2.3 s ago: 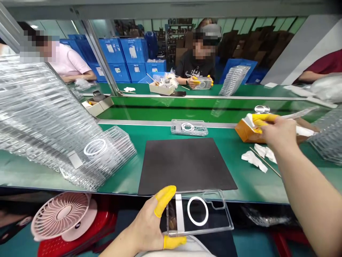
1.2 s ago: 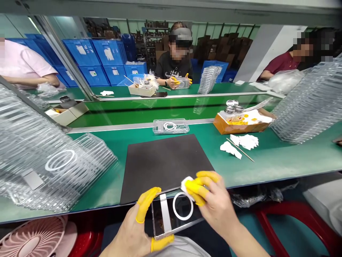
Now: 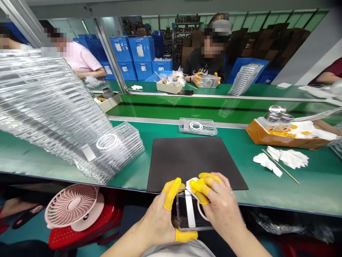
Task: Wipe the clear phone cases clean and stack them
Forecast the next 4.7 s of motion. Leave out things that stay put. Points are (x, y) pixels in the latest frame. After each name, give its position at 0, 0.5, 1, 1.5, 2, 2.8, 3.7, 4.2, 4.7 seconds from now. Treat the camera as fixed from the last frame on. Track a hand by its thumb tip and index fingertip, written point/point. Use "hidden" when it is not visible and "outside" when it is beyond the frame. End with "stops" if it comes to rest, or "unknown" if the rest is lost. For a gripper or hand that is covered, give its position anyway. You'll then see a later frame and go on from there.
clear phone case with white ring: (207, 210) (208, 207) (209, 211) (203, 224) (195, 213) (200, 212) (198, 210) stops
white cleaning wipe: (191, 186) (181, 224) (246, 211) (250, 198) (206, 203) (211, 229) (209, 207) (261, 196) (234, 188)
left hand: (192, 233)/(185, 185) (198, 237)/(188, 190) (195, 245)/(178, 183) (179, 244)/(158, 186) (178, 229)/(166, 186) (184, 232)/(176, 193) (183, 230)/(176, 192) (180, 226)/(171, 187) (181, 230)/(174, 189)
right hand: (200, 188)/(191, 189) (190, 231)/(180, 228) (257, 223)/(252, 216) (252, 199)/(251, 194) (221, 214)/(210, 212) (228, 233)/(216, 231) (228, 220)/(218, 215) (264, 197)/(265, 190) (235, 186)/(234, 181)

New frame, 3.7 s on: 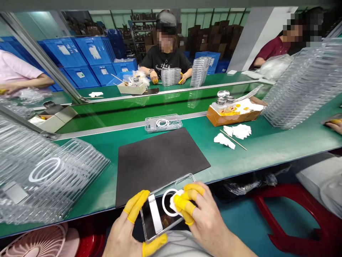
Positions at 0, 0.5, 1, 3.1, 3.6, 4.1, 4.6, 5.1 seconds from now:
white cleaning wipe: (176, 200) (218, 172) (196, 173) (188, 156) (225, 108) (219, 100) (163, 198) (174, 211)
right hand: (193, 205)/(184, 205) (220, 173)/(220, 166) (197, 171)/(195, 167) (194, 156)/(195, 152) (225, 111)/(226, 108) (219, 96)/(220, 96) (178, 203)/(165, 201) (188, 212)/(179, 210)

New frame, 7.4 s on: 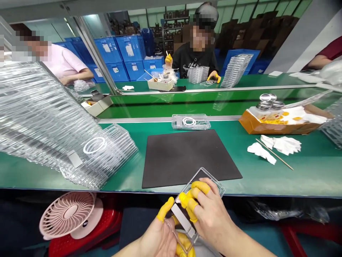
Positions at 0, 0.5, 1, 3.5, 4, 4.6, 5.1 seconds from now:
clear phone case with white ring: (194, 207) (195, 207) (202, 206) hidden hidden (176, 171) (176, 171)
white cleaning wipe: (180, 199) (199, 173) hidden (206, 141) stops
white cleaning wipe: (261, 153) (261, 153) (261, 153) (246, 146) (236, 145) (194, 169) (186, 173)
left hand: (172, 200)/(191, 219) (173, 202)/(193, 220) (178, 237)/(171, 192) unknown
right hand: (192, 203)/(185, 208) (207, 176)/(202, 182) unknown

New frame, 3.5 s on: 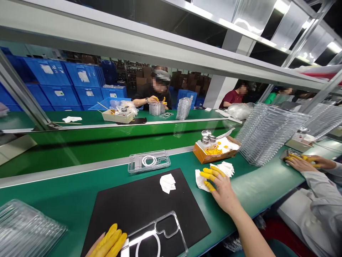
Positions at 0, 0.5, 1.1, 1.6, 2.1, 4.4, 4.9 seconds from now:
white cleaning wipe: (203, 181) (192, 191) outside outside outside (207, 136) hidden
right hand: (206, 182)/(201, 176) (195, 185)/(189, 186) (167, 241)/(159, 224) outside/(146, 250) (160, 247)/(160, 224) (207, 137)/(209, 133) unknown

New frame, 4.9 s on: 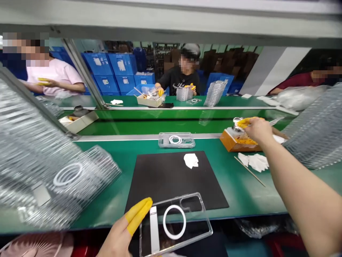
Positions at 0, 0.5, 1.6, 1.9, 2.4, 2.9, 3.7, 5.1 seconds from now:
clear phone case with white ring: hidden (176, 249) (178, 242) (179, 239) (175, 240) (180, 244) (178, 245) (74, 171)
white cleaning wipe: hidden hidden (235, 232) (213, 246) (179, 208) (265, 228) outside hidden

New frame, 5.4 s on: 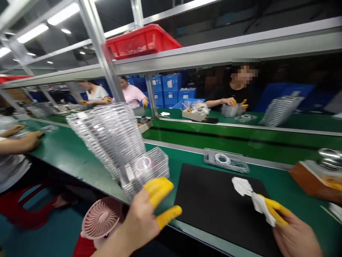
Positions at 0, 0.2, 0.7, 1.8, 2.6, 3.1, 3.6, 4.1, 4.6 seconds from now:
clear phone case with white ring: (225, 160) (225, 160) (224, 217) (228, 221) (227, 222) (227, 222) (227, 221) (227, 223) (225, 221)
white cleaning wipe: hidden (270, 208) (273, 207) (203, 203) (223, 219) (222, 221) (213, 215) (224, 220) (225, 228)
left hand: (174, 201)/(171, 181) (222, 182)/(221, 172) (207, 230)/(213, 209) (205, 240)/(201, 191) (205, 241)/(202, 192) (205, 237)/(202, 192) (205, 236)/(202, 192) (203, 239)/(202, 194) (201, 234)/(202, 192)

